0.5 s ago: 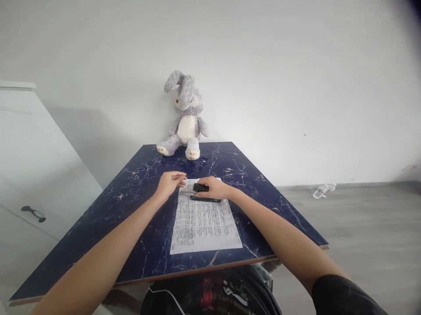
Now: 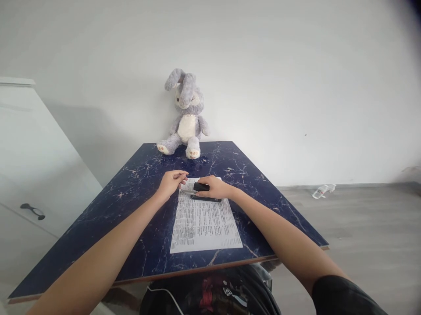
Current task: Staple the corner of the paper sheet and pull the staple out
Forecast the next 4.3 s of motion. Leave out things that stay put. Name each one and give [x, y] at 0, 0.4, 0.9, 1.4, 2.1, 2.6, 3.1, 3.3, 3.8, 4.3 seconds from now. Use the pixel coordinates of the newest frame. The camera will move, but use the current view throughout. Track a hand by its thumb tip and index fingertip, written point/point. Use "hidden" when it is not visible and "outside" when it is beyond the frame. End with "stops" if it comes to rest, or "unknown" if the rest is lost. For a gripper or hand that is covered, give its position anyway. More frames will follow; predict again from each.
black stapler: [205, 192] [205, 191] [209, 186] [209, 187] [209, 188] [205, 188] [207, 192] [214, 193] [234, 190] [185, 194]
printed paper sheet: [205, 217] [205, 217] [205, 217] [205, 217] [205, 217] [205, 217] [205, 217] [215, 217] [233, 211] [183, 219]
strip of staples: [180, 174] [182, 174] [187, 179] [190, 185] [190, 186] hidden hidden hidden hidden hidden
left hand: [189, 174]/[189, 174] [189, 174]/[190, 173] [196, 183]/[196, 180] [199, 190]/[199, 188] [197, 191]/[198, 189] [197, 190]/[200, 184] [193, 184]/[195, 182] [193, 184]/[195, 183] [188, 174]/[192, 175] [154, 156]/[160, 159]
right hand: [196, 195]/[205, 191] [196, 195]/[205, 191] [201, 189]/[209, 186] [203, 190]/[208, 188] [202, 190]/[208, 187] [199, 193]/[204, 190] [198, 198]/[201, 194] [206, 197]/[206, 195] [228, 171]/[227, 167] [178, 179]/[174, 173]

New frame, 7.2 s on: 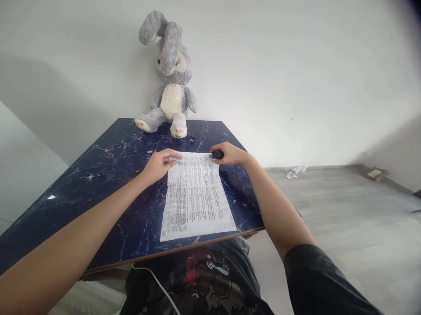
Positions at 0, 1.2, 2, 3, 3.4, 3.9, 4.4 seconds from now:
black stapler: [218, 155] [212, 157] [214, 136] [197, 172] stops
left hand: [178, 162]/[181, 159] [174, 161]/[178, 157] [183, 176]/[185, 164] [179, 168]/[185, 163] [179, 169]/[184, 164] [179, 169]/[184, 164] [180, 162]/[186, 161]
right hand: [217, 161]/[211, 158] [210, 165]/[207, 158] [213, 141]/[208, 132] [188, 154]/[184, 165] [190, 159]/[186, 166] [190, 160]/[187, 167] [194, 150]/[190, 166]

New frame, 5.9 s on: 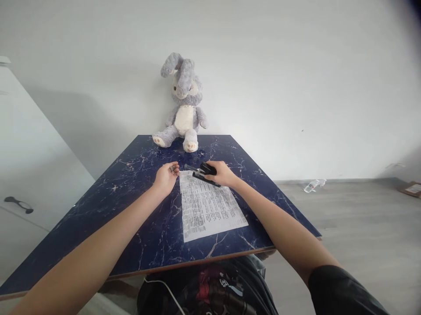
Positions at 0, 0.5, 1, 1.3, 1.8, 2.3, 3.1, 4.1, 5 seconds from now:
black stapler: [207, 173] [208, 182] stops
strip of staples: hidden hidden hidden [169, 170] [171, 171] [173, 169] [178, 167] [188, 177] [189, 178]
left hand: [175, 165]/[177, 162] [200, 173]/[198, 164] [169, 165]/[171, 161] [167, 171]/[169, 171] [170, 173]/[175, 174] [168, 173]/[172, 174] [183, 167]/[183, 163] [194, 184]/[195, 178] [194, 182]/[197, 181]
right hand: [206, 176]/[204, 173] [199, 178]/[193, 169] [223, 162]/[221, 157] [228, 164]/[230, 157] [229, 163]/[227, 163] [209, 166]/[207, 168] [200, 185]/[204, 181] stops

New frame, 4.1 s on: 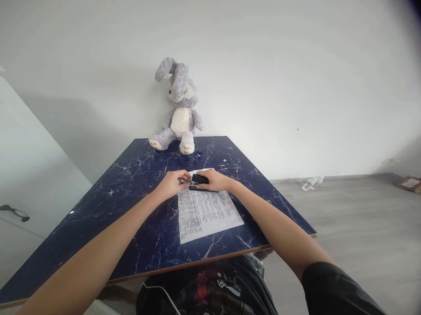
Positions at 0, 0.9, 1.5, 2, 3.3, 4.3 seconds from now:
black stapler: [202, 182] [202, 182] [202, 182] [202, 182] [202, 184] [212, 182]
printed paper sheet: [206, 204] [206, 204] [206, 204] [206, 204] [206, 204] [217, 201]
right hand: [196, 188]/[198, 183] [196, 188]/[199, 183] [196, 188]/[198, 183] [196, 187]/[198, 183] [196, 187]/[199, 185] [210, 186]/[211, 183]

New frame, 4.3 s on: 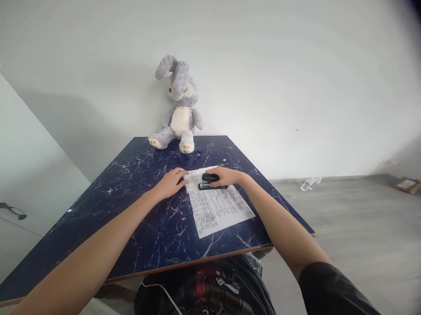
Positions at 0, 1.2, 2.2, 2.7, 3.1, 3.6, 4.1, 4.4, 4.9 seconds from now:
black stapler: [212, 181] [225, 183] [168, 199] [186, 195] [197, 194] [218, 166] [223, 168] [222, 167] [215, 170]
printed paper sheet: [216, 200] [227, 202] [170, 225] [183, 220] [200, 217] [197, 212] stops
left hand: [188, 181]/[190, 175] [186, 179]/[189, 178] [145, 160]/[152, 156] [173, 173]/[178, 174] [184, 181]/[185, 179] [183, 178]/[184, 177] [185, 174]/[188, 171] [187, 175]/[189, 171] [190, 176]/[191, 173]
right hand: [209, 186]/[210, 182] [213, 170]/[214, 163] [171, 176]/[162, 170] [191, 175]/[181, 167] [193, 176]/[195, 179] [213, 170]/[209, 163] [225, 174]/[215, 169] [221, 173]/[212, 168] [219, 175]/[209, 173]

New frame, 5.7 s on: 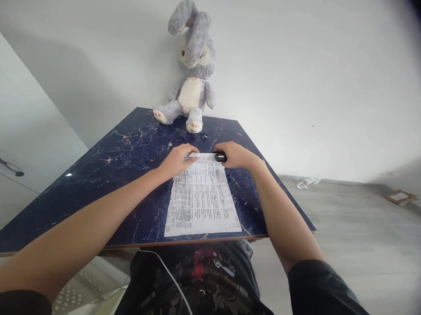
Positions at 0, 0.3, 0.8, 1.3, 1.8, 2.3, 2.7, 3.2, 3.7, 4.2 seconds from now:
black stapler: [221, 157] [218, 156] [221, 151] [216, 156] [208, 168] [208, 170] [205, 169] [196, 153] [203, 159] [201, 165]
strip of staples: hidden hidden hidden hidden hidden hidden hidden hidden [161, 138] [168, 144]
left hand: [197, 157]/[200, 155] [197, 157]/[199, 154] [190, 158]/[193, 154] [195, 167]/[199, 164] [185, 161]/[195, 161] [186, 155]/[193, 157] [184, 151]/[191, 154] [174, 136]/[187, 145] [167, 139]/[170, 139] [169, 147]/[171, 141]
right hand: [224, 161]/[218, 158] [215, 163]/[217, 157] [220, 159]/[216, 151] [214, 157]/[212, 154] [210, 172]/[203, 166] [225, 174]/[215, 171] [208, 177]/[197, 165] [205, 155]/[186, 153] [208, 165]/[197, 157] [207, 170]/[197, 165]

